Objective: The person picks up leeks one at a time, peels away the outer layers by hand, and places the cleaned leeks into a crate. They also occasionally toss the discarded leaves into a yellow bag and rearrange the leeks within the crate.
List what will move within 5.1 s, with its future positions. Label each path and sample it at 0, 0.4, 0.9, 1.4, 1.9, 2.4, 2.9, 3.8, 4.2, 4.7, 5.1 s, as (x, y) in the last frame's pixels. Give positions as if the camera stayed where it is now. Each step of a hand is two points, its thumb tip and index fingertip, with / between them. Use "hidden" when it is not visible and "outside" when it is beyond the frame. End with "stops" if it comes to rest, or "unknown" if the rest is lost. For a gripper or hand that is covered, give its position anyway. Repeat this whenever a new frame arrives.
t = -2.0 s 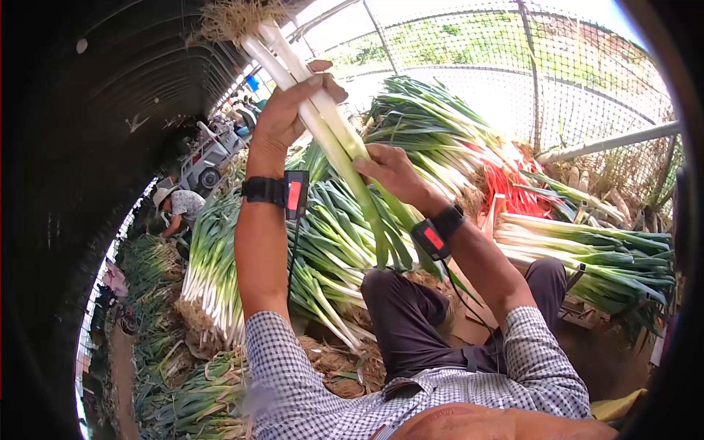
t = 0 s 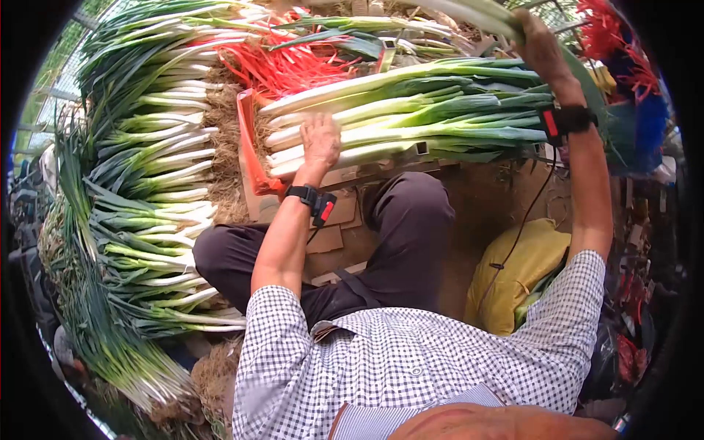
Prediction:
first bunch of leeks: (500, 20) (397, 91) (411, 95) (409, 99) (408, 98) (399, 99) (396, 99) (392, 99) (390, 82) (358, 76) hidden
left hand: (338, 128)/(329, 116) (332, 136)/(331, 128) (337, 131)/(332, 125) (339, 134)/(333, 126) (348, 95)/(337, 83) (329, 99)/(317, 85) (325, 90)/(317, 86) (316, 115)/(308, 113) (328, 98)/(318, 95) (148, 237)/(150, 240) (257, 309)/(260, 313)
right hand: (520, 32)/(523, 17) (441, 86)/(429, 77) (434, 105)/(425, 77) (432, 105)/(427, 84) (433, 100)/(426, 80) (429, 97)/(423, 81) (427, 90)/(419, 73) (412, 66)/(415, 61) (421, 55)/(422, 53) (414, 13)/(406, 6) (331, 67)/(329, 62)

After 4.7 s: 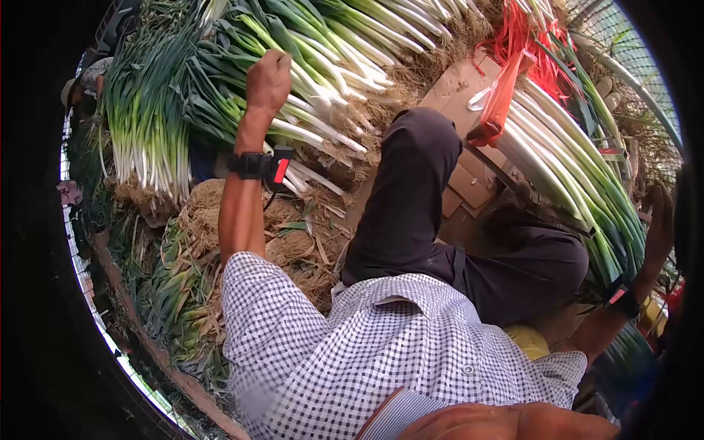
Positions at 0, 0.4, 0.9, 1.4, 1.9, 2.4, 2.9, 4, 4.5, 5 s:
second bunch of leeks: (251, 137) (251, 137) (249, 136) (219, 144) (237, 137) (178, 59) (230, 90) (270, 83) (630, 239) hidden
left hand: (294, 59)/(290, 63) (300, 198)/(299, 202) (304, 178)/(294, 184) (311, 131)/(319, 137) (342, 142)/(318, 126) unknown
right hand: (657, 196)/(657, 182) (600, 152)/(598, 143) (585, 183)/(583, 175) (414, 163)/(410, 139) (352, 133)/(339, 117) (153, 84)/outside (130, 98)/(158, 69) (200, 107)/(224, 52) unknown

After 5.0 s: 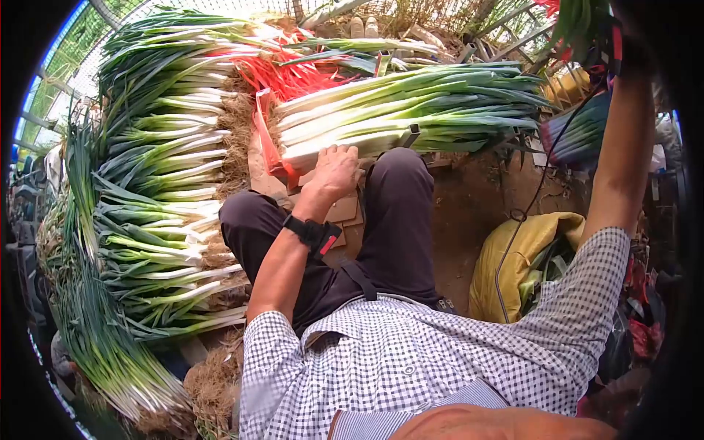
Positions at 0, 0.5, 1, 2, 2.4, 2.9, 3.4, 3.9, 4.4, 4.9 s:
second bunch of leeks: (577, 22) (422, 109) (400, 105) (414, 103) (408, 107) (406, 107) (416, 103) (418, 112) (403, 110) (406, 113)
long outer leek leaf: hidden hidden hidden hidden hidden hidden hidden (454, 100) (430, 92) (489, 45)
left hand: (360, 172)/(353, 153) (360, 167)/(340, 145) (345, 132)/(335, 106) (361, 112)/(347, 97) (362, 114)/(346, 95) (357, 112)/(338, 94) (353, 115)/(332, 102) (356, 116)/(334, 103) (359, 115)/(338, 100) (355, 117)/(343, 94)

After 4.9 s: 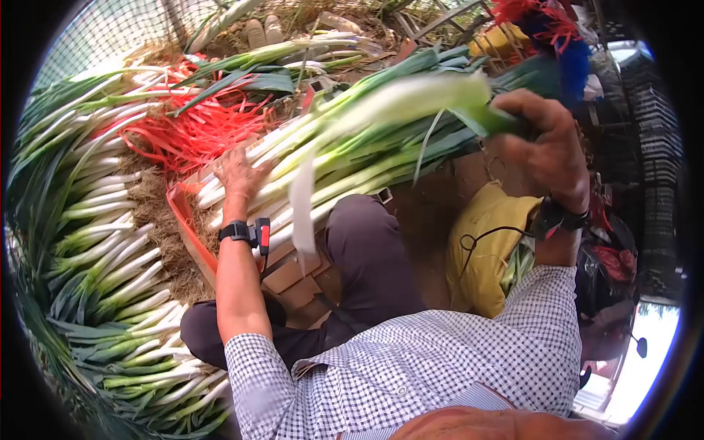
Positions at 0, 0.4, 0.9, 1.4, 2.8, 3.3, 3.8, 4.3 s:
second bunch of leeks: (324, 141) (329, 124) (331, 125) (303, 131) (332, 121) (332, 124) (332, 126) (309, 137)
long outer leek leaf: (440, 95) (626, 183) (548, 265) (527, 223) hidden hidden hidden hidden
left hand: (273, 164)/(252, 140) (263, 163)/(238, 148) (250, 158)/(226, 148) (252, 160)/(228, 147) (243, 152)/(236, 152) (243, 150)/(236, 150) (242, 150)/(237, 154) (255, 153)/(236, 149)
right hand: (495, 140)/(490, 114) (648, 198)/(645, 195) (563, 258)/(561, 264) (508, 226)/(507, 230) (392, 77)/(402, 77) (415, 67)/(422, 74) (420, 73)/(423, 75) (338, 108)/(332, 97)

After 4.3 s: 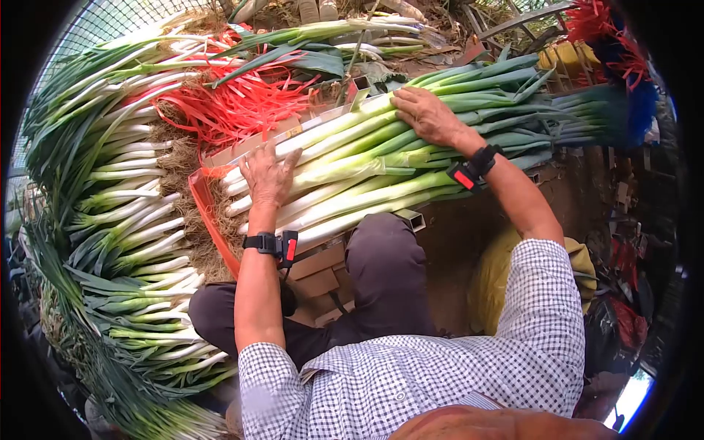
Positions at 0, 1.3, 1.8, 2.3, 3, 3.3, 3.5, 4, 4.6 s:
second bunch of leeks: (361, 143) (359, 139) (352, 149) (355, 148) (362, 145) (359, 143) (358, 141) (354, 146) (346, 145)
left hand: (296, 151)/(275, 141) (305, 177)/(293, 168) (312, 194)/(300, 182) (306, 187)/(289, 176) (279, 162)/(272, 150) (331, 146)/(323, 118) (326, 145)/(318, 119) (334, 164)/(332, 149) (344, 189)/(341, 183)
right hand: (398, 115)/(394, 100) (380, 108)/(383, 98) (379, 120)/(380, 96) (380, 115)/(380, 92) (379, 118)/(381, 93) (379, 118)/(381, 93) (379, 132)/(381, 107) (386, 154)/(376, 143) (381, 161)/(366, 140)

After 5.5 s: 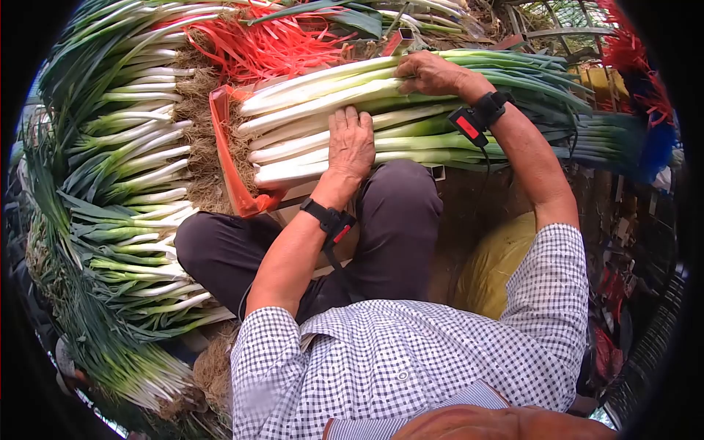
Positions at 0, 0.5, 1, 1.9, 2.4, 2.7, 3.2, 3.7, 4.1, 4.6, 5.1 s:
second bunch of leeks: (380, 84) (385, 85) (386, 86) (386, 85) (389, 85) (387, 87) (383, 93) (400, 79) (384, 85) (384, 91) (385, 95)
left hand: (363, 127)/(361, 116) (376, 125)/(365, 121) (376, 129)/(359, 98) (374, 129)/(351, 99) (375, 132)/(363, 116) (378, 130)/(364, 124) (379, 135)/(365, 125) (378, 80)/(358, 56) (352, 74)/(326, 53) (286, 77)/(268, 77) (330, 117)/(300, 94)
right hand: (403, 91)/(396, 77) (405, 101)/(399, 86) (407, 108)/(401, 89) (416, 88)/(405, 75) (417, 94)/(409, 75) (416, 90)/(408, 76) (417, 97)/(414, 93) (434, 47)/(437, 42) (413, 51)/(419, 48) (412, 55)/(420, 53) (419, 64)/(425, 53)

